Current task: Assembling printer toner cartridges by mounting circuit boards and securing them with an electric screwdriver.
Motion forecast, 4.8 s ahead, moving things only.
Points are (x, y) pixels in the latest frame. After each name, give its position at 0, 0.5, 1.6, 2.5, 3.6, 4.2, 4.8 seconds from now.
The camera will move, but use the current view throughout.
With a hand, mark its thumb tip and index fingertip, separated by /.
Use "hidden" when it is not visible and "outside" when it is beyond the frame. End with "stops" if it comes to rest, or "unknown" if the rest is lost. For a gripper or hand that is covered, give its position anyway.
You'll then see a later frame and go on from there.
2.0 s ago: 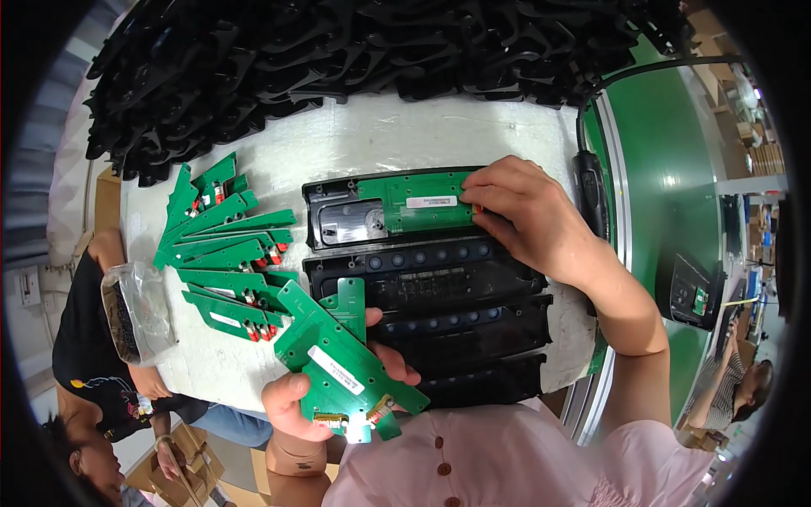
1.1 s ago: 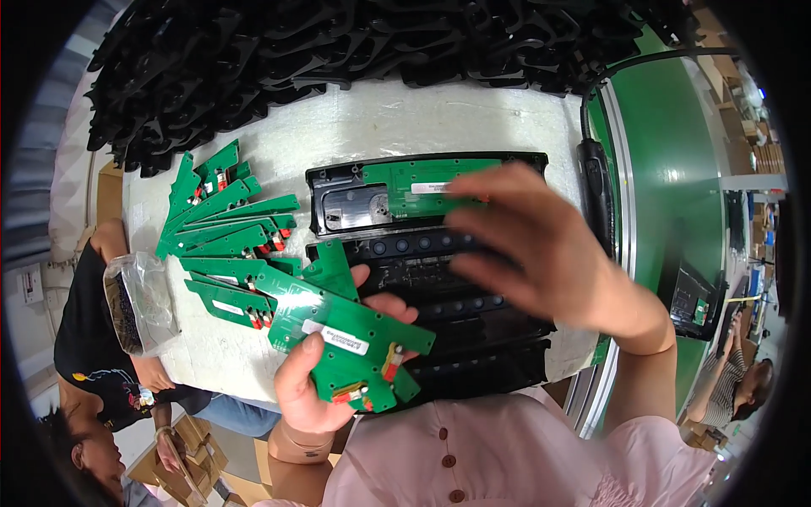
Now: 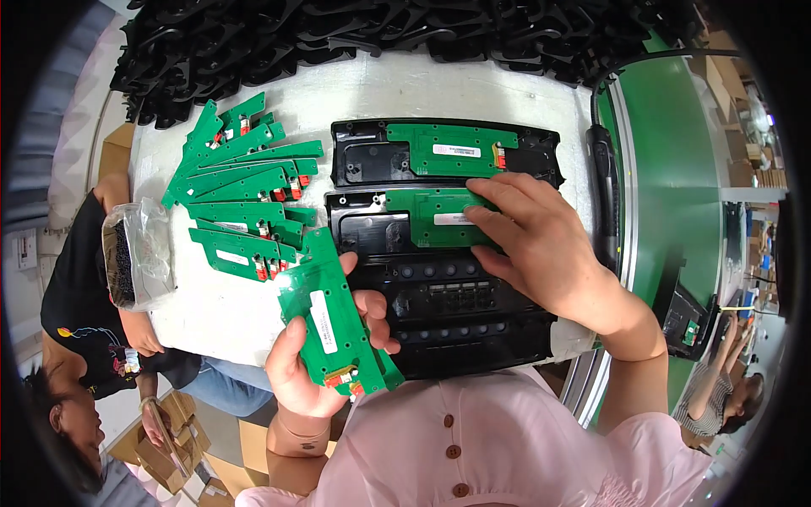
green circuit board: (326, 319) (322, 315) (316, 305) (347, 280) (457, 277) stops
green circuit board: (348, 342) (347, 333) (345, 322) (346, 285) (326, 347) (329, 348) (463, 344)
left hand: (287, 319)/(345, 255) (287, 312)/(349, 253) (280, 298)/(343, 242) (333, 262)/(347, 207) (285, 327)/(323, 280) (275, 324)/(320, 278) (337, 348)/(306, 314)
right hand: (490, 251)/(484, 214) (497, 252)/(493, 221) (499, 246)/(481, 215) (439, 332)/(461, 291) (503, 311)/(493, 285) (507, 311)/(504, 289) (507, 365)/(500, 341)

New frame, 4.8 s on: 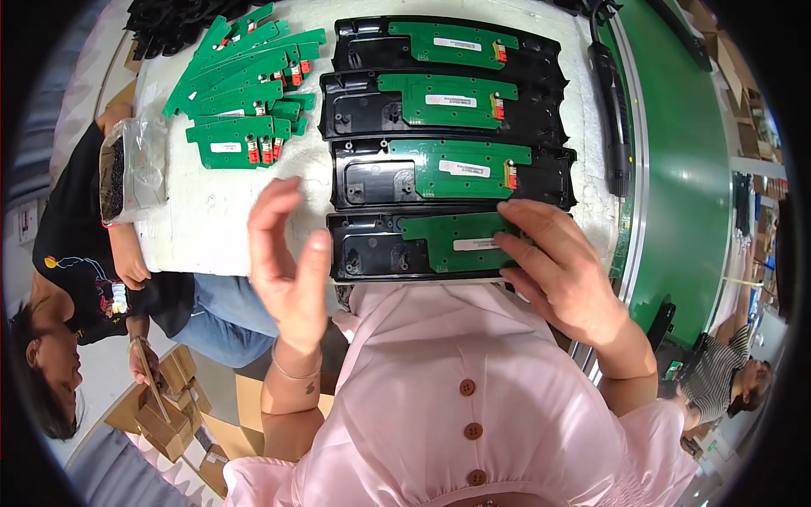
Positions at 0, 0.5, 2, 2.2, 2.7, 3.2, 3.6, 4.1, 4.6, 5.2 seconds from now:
black electric screwdriver: (611, 117) (611, 117) (611, 117) (611, 117) (615, 109) (699, 164) (688, 159) hidden hidden hidden
handful of small black screws: hidden hidden hidden (126, 150) (125, 156) (124, 163) (217, 128) (462, 121) (446, 99) (450, 105)
left hand: (324, 232)/(294, 193) (406, 272)/(396, 239) (126, 131)/(132, 139) (116, 134)/(124, 137) (108, 141)/(112, 136) (110, 155)/(109, 139) (195, 95)/(214, 80) (478, 85)/(497, 77) (440, 57)/(464, 56) (438, 64)/(465, 69)
right hand: (518, 273)/(510, 236) (508, 277)/(506, 239) (594, 166)/(593, 141) (612, 138)/(611, 112) (603, 91)/(614, 69) (699, 134)/(707, 108) (666, 153)/(676, 118) unknown

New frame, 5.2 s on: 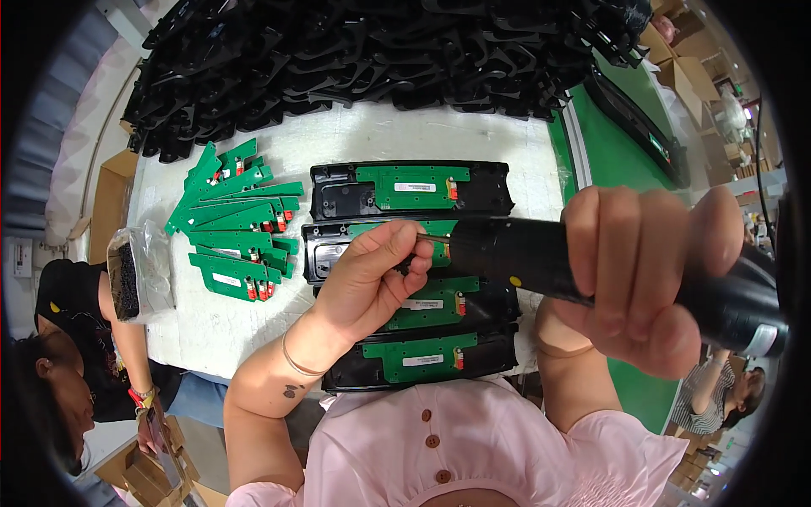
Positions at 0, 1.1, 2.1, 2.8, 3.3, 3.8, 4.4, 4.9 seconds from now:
black electric screwdriver: (615, 273) (508, 88) (517, 242) (458, 74) (433, 69) (480, 168) (465, 199) (466, 68)
handful of small black screws: (404, 265) (398, 257) (393, 262) (408, 264) (392, 260) (382, 245) (382, 248) (408, 259)
left hand: (394, 229)/(416, 229) (422, 244)/(438, 240) (385, 218)/(406, 222) (402, 222)/(438, 227) (398, 221)/(421, 218) (377, 209)/(392, 200) (374, 207)/(396, 211) (402, 223)/(437, 221)
right hand: (664, 348)/(719, 250) (465, 95)/(473, 73) (624, 309)/(677, 191) (416, 82)/(422, 54) (387, 90)/(397, 83) (590, 194)/(593, 73) (598, 250)/(634, 180) (429, 67)/(433, 39)

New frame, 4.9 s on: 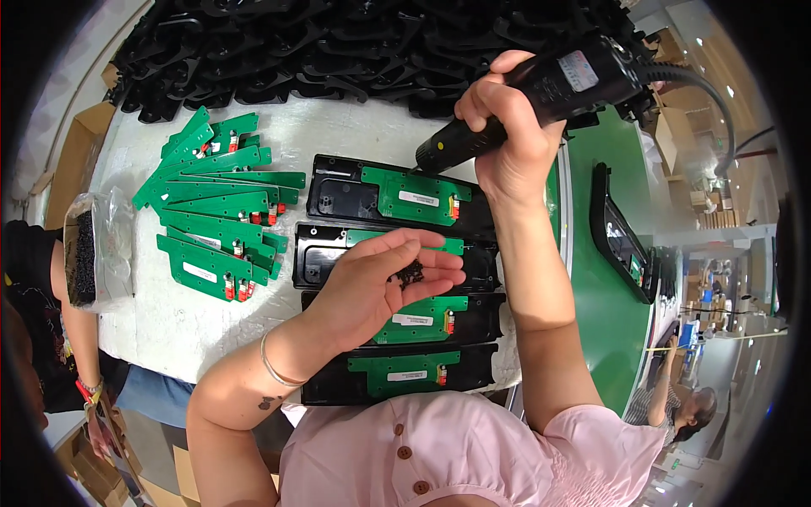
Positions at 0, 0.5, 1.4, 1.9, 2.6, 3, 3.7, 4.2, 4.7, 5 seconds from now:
black electric screwdriver: (532, 104) (487, 72) (607, 242) (542, 144) (435, 58) (537, 117) (542, 161) (506, 139) (592, 210) (603, 265)
handful of small black screws: (409, 274) (405, 277) (383, 252) (394, 259) (387, 257) (377, 250) (400, 269) (397, 268) (388, 268) (394, 272)
left hand: (411, 236)/(442, 238) (419, 240)/(436, 247) (380, 208)/(400, 214) (390, 210)/(434, 215) (422, 233)/(438, 243) (377, 201)/(397, 206) (394, 218)/(436, 230) (427, 247)/(444, 255) (397, 225)/(409, 226) (396, 228)/(409, 229)
right hand: (488, 88)/(497, 62) (436, 77)/(446, 68) (654, 285)/(705, 191) (519, 119)/(540, 67) (382, 69)/(389, 60) (527, 89)/(527, 42) (529, 152)/(536, 89) (447, 140)/(462, 106) (620, 202)/(634, 159) (660, 303)/(688, 263)

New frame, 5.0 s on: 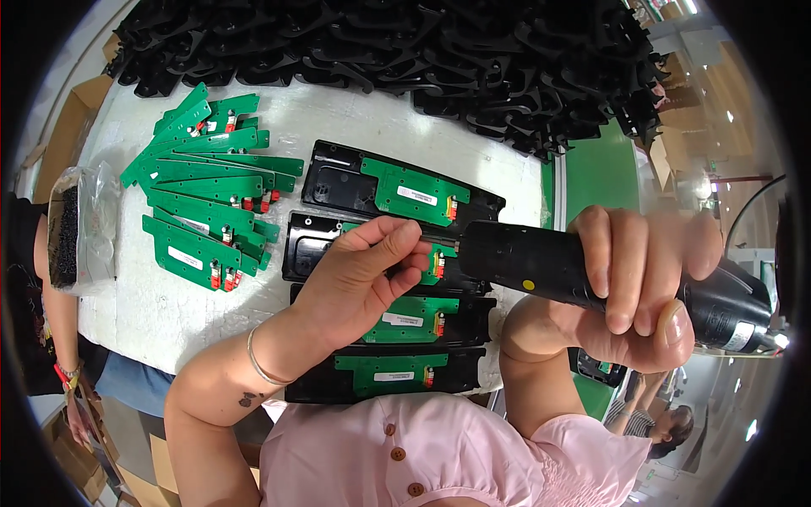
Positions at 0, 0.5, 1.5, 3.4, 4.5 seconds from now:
black electric screwdriver: (615, 279) (607, 245) (563, 169) (624, 195) (590, 195)
handful of small black screws: (393, 270) (408, 285) (395, 275) hidden (418, 303)
left hand: (399, 224)/(411, 227) (412, 231)/(442, 250) (413, 239)/(425, 241) (374, 255)/(383, 246) (429, 265)/(453, 276)
right hand: (667, 319)/(693, 283) (604, 244)/(638, 196) (516, 167)/(539, 137) (546, 176)/(566, 139) (544, 179)/(564, 153)

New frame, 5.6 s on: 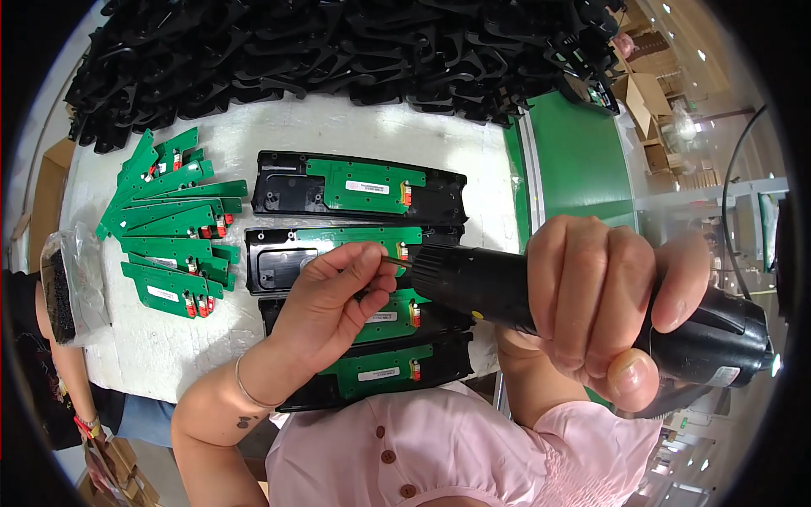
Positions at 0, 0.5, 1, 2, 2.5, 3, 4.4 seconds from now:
black electric screwdriver: (596, 307) (558, 134) (537, 114) (588, 315) (565, 206) (551, 197) (516, 174)
handful of small black screws: (361, 293) (379, 303) (360, 288) (383, 310) (382, 303) (363, 287) (379, 302)
left hand: (362, 249)/(379, 252) (378, 257)/(415, 263) (390, 275)/(406, 268) (374, 257)/(411, 265) (387, 269)/(412, 274) (395, 275)/(407, 270) (410, 290)/(429, 292)
right hand: (611, 377)/(673, 310) (527, 115)/(542, 92) (498, 102)/(509, 92) (592, 352)/(655, 288) (520, 201)/(530, 164) (487, 196)/(507, 175) (455, 176)/(466, 138)

